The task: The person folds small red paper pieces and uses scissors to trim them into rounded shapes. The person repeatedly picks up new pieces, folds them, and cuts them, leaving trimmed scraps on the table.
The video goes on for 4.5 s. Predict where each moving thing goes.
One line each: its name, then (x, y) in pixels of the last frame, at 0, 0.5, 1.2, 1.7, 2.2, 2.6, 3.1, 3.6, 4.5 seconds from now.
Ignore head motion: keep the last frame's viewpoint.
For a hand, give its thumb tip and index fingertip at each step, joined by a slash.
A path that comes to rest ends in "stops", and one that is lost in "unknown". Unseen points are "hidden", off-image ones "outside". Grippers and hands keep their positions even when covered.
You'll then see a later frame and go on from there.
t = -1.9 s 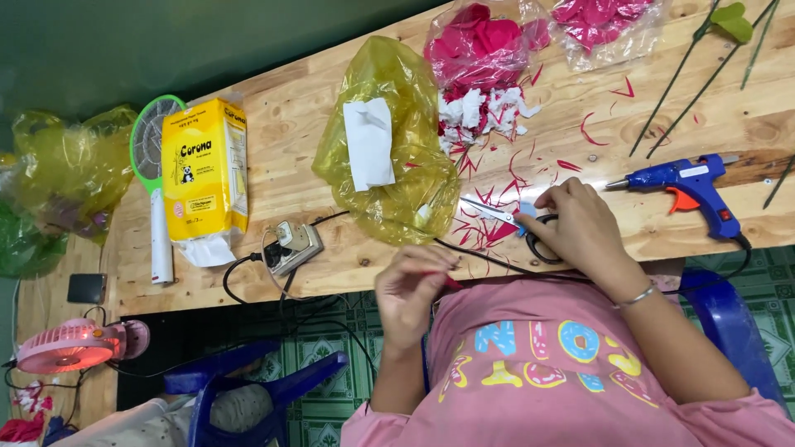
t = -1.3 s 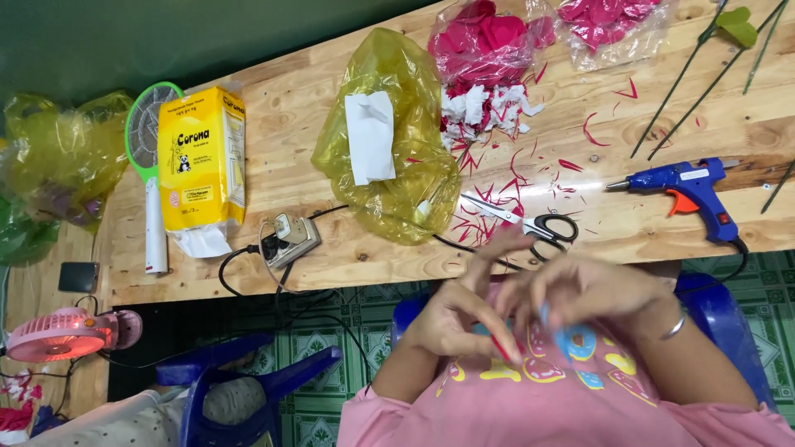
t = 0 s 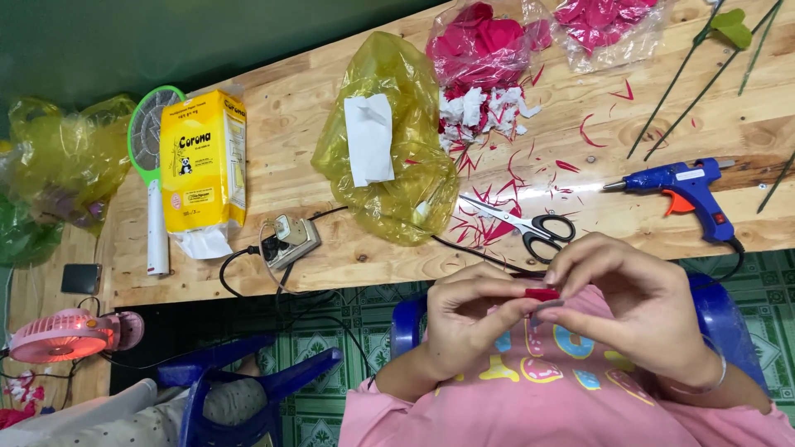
blue petal template: (548, 305) (551, 297) (556, 289) (554, 287) (546, 303) (544, 306) (542, 304) (541, 303) (565, 284)
red paper petal: (542, 294) (548, 283) (569, 274) (565, 272) (550, 288) (552, 287) (551, 285) (549, 283) (573, 272)
left hand: (532, 302)/(527, 290) (537, 316)/(531, 284) (539, 311)/(528, 294) (534, 308)/(523, 293) (536, 304)/(537, 287) (540, 317)/(542, 294) (537, 314)/(538, 292) stops
right hand: (547, 318)/(567, 296) (544, 306)/(554, 278) (570, 282)/(580, 269) (567, 278)/(578, 268) (557, 292)/(568, 285) (553, 295)/(565, 290) (551, 293)/(560, 284) (550, 292)/(557, 280) (585, 273)/(603, 267)

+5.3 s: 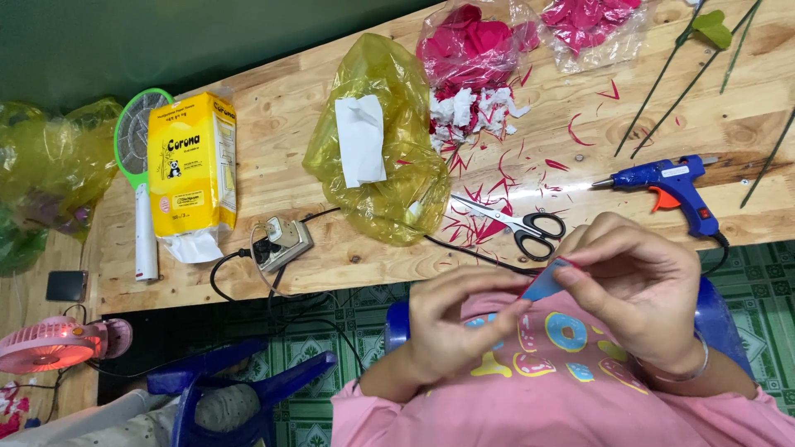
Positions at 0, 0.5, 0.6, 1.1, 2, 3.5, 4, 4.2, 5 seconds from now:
black-handled scissors: (514, 223) (514, 223) (514, 223) (514, 223) (515, 225) (513, 300) (513, 301) (513, 300) (521, 313)
blue petal template: (545, 282) (530, 303) (528, 297) (527, 278) (442, 244) (432, 270) (435, 276) (435, 276) (433, 291)
red paper petal: (551, 271) (529, 306) (525, 304) (531, 286) (436, 234) (426, 259) (429, 265) (429, 265) (424, 281)
left hand: (527, 301)/(517, 285) (526, 313)/(525, 294) (524, 302)/(522, 289) (522, 286)/(512, 268) (441, 246)/(426, 246) (433, 274)/(409, 283) (438, 276)/(414, 288) (439, 279)/(414, 289) (439, 293)/(411, 304)
right hand: (556, 272)/(572, 266) (537, 294)/(543, 285) (536, 291)/(537, 276) (535, 276)/(537, 276) (535, 248)/(546, 231) (525, 350)/(513, 308) (522, 349)/(520, 315) (522, 343)/(518, 318) (536, 328)/(534, 327)

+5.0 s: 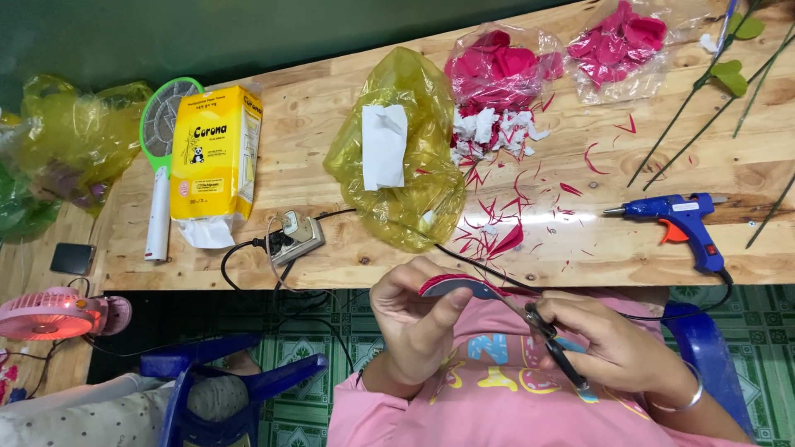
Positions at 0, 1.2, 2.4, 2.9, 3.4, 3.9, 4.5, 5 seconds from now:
black-handled scissors: (537, 323) (546, 328) (539, 323) (542, 324) (543, 322) (554, 328) stops
blue petal template: (460, 289) (498, 299) (487, 300) (485, 300) (485, 300) (514, 315) (512, 318) (511, 321)
red paper petal: (452, 279) (489, 288) (478, 290) (474, 289) (471, 288) (504, 303) (496, 305) (494, 308)
left hand: (466, 292)/(437, 300) (499, 306)/(481, 296) (492, 306)/(473, 298) (489, 306)/(470, 302) (491, 308)/(471, 305) (518, 326)/(501, 310) (515, 329)/(499, 309) (514, 333)/(498, 309)
right hand: (549, 340)/(546, 340) (564, 382)/(549, 342) (542, 365)/(549, 344) (542, 363)/(558, 349) (546, 348)/(560, 351) (583, 392)/(563, 349) (570, 383)/(571, 354) (569, 379)/(581, 359)

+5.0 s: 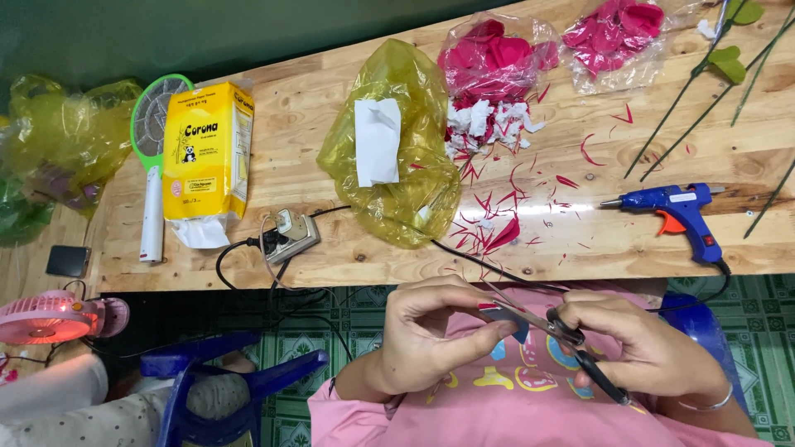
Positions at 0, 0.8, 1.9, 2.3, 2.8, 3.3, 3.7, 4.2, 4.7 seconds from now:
black-handled scissors: (553, 329) (563, 332) (578, 345) (582, 349) (585, 352) (589, 356) (588, 351) (524, 234) (532, 227)
blue petal template: (507, 320) (506, 324) (504, 336) (502, 344) (499, 347) (497, 352) (494, 348) (507, 300) (554, 259)
red paper petal: (489, 307) (492, 308) (499, 319) (498, 326) (497, 329) (495, 336) (493, 333) (519, 288) (538, 256)
left hand: (510, 332)/(493, 308) (504, 331)/(495, 310) (500, 347)/(493, 330) (500, 353)/(491, 339) (497, 358)/(491, 342) (494, 364)/(489, 352) (490, 358)/(490, 344) (507, 306)/(500, 283) (542, 267)/(522, 266)
right hand: (567, 376)/(579, 355) (580, 371)/(598, 353) (614, 372)/(587, 345) (609, 380)/(608, 363) (614, 370)/(616, 367) (614, 370)/(622, 372) (615, 366)/(623, 370) (539, 260)/(550, 250) (556, 268)/(540, 247)

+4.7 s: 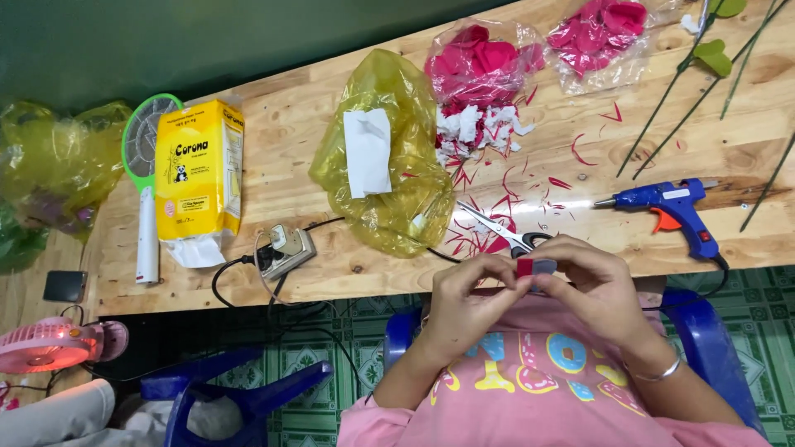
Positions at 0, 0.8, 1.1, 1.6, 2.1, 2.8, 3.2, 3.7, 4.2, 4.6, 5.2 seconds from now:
black-handled scissors: (514, 240) (514, 240) (514, 240) (514, 240) (514, 240) (514, 240) (514, 240) (514, 240) (514, 242) (516, 236) (583, 365)
blue petal template: (542, 269) (572, 271) hidden hidden hidden hidden hidden (575, 273) (515, 296) (514, 318) (485, 332)
red paper petal: (525, 267) (532, 297) (548, 313) (549, 313) (553, 313) (544, 315) (551, 326) (535, 325) (526, 316) (520, 345) (527, 362)
left hand: (529, 278)/(509, 278) (519, 305)/(503, 289) (525, 312)/(532, 311) (525, 313)/(531, 311) (524, 313)/(533, 311) (559, 366)/(523, 288) (541, 324)/(545, 309) (539, 321)/(531, 312) (530, 314)/(519, 306) (527, 337)/(512, 336) (531, 357)/(514, 351)
right hand: (544, 278)/(528, 256) (586, 272)/(570, 280) (565, 316)/(558, 302) (567, 328)/(560, 308) (569, 315)/(561, 308) (539, 323)/(558, 310) (554, 324)/(564, 316) (577, 289)/(582, 279) (538, 278)/(545, 262) (535, 265)/(553, 258) (615, 432)/(594, 374)

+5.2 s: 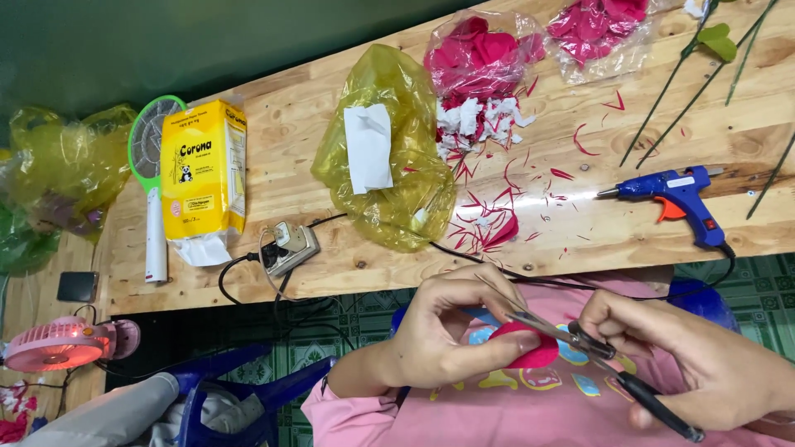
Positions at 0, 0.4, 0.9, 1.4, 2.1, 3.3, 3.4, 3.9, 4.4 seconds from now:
black-handled scissors: (584, 348) (581, 348) (579, 346) (584, 347) (577, 342) (519, 227) stops
blue petal template: (484, 317) (479, 318) (474, 319) (476, 322) (472, 319) (492, 271) (497, 262) (507, 240) (496, 249)
red paper petal: (527, 345) (528, 350) (525, 349) (529, 352) (524, 348) (526, 271) (522, 261) outside outside
left hand: (531, 340)/(514, 334) (529, 348)/(518, 333) (527, 344)/(518, 332) (529, 347)/(518, 335) (530, 344)/(517, 332) (526, 269)/(524, 264) (529, 263)/(528, 255) (494, 263)/(514, 251) (489, 267)/(506, 252)
right hand: (617, 414)/(597, 358) (610, 414)/(602, 360) (607, 416)/(604, 357) (607, 414)/(613, 359) (596, 398)/(608, 358) (543, 274)/(531, 255) (545, 260)/(534, 254) outside (478, 46)/(488, 44)

